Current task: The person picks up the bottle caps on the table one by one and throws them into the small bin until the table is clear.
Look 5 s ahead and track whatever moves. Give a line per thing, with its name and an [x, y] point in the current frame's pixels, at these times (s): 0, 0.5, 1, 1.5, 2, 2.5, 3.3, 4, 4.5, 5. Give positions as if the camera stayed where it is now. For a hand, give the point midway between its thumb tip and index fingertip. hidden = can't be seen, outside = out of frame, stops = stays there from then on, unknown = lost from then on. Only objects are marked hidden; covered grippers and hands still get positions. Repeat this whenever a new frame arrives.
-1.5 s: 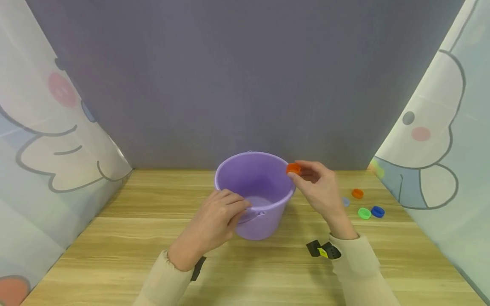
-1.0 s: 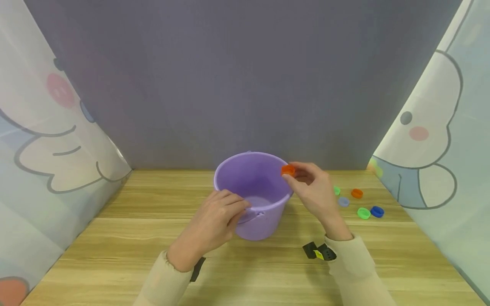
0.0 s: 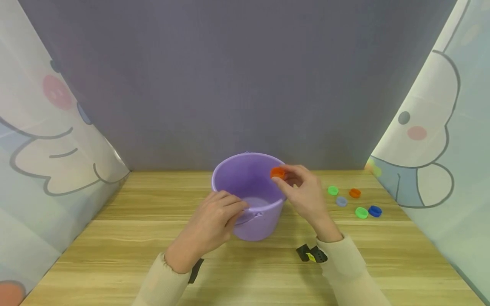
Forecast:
right hand: [277, 176] [273, 177] [272, 178] [272, 177] [276, 175] [281, 173] [296, 167] [306, 174] [306, 179] [307, 182]

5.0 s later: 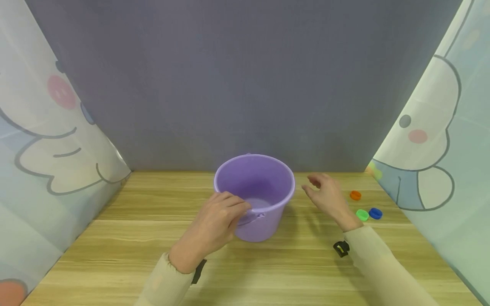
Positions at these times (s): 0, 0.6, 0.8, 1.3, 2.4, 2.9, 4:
right hand: [309, 184] [314, 189] [316, 190] [319, 191] [321, 202] [321, 203] [320, 195]

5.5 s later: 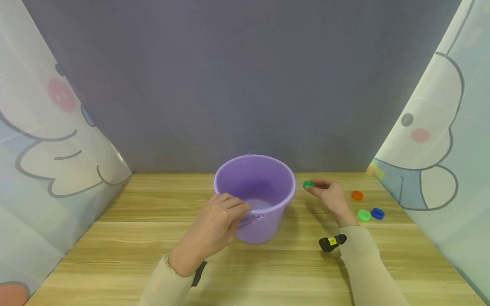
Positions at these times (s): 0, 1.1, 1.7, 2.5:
dark green bottle cap: [309, 184] [308, 175] [306, 169] [305, 166]
right hand: [311, 185] [311, 175] [310, 170] [308, 167]

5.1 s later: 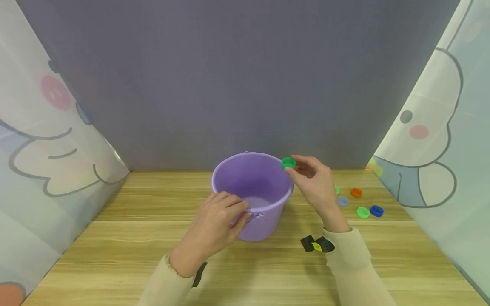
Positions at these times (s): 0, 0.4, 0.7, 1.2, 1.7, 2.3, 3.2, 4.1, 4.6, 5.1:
dark green bottle cap: [289, 163] [285, 164] [284, 165] [282, 166] [279, 167] [276, 169] [271, 171] hidden hidden hidden
right hand: [290, 165] [287, 166] [285, 167] [283, 168] [279, 170] [276, 171] [272, 172] [277, 170] [280, 169] [290, 166]

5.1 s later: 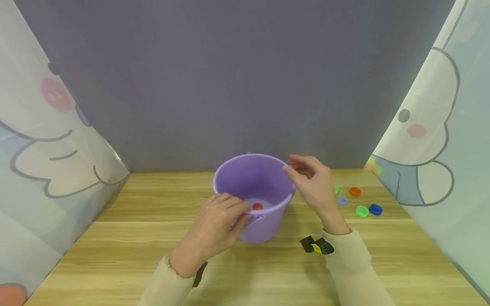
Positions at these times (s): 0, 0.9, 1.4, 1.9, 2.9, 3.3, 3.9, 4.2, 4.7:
right hand: [289, 165] [306, 167] [311, 172] [315, 175] [321, 181] [324, 181] [329, 182] [332, 184] [334, 195]

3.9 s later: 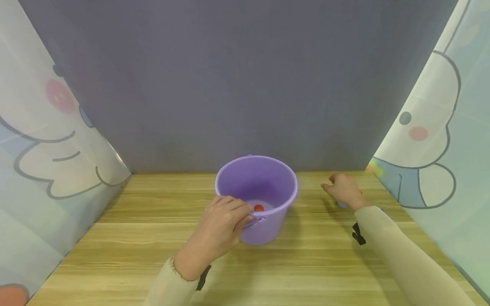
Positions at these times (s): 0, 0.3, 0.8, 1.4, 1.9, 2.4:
right hand: [330, 184] [333, 186] [336, 196] [340, 196] [342, 196] [340, 190]

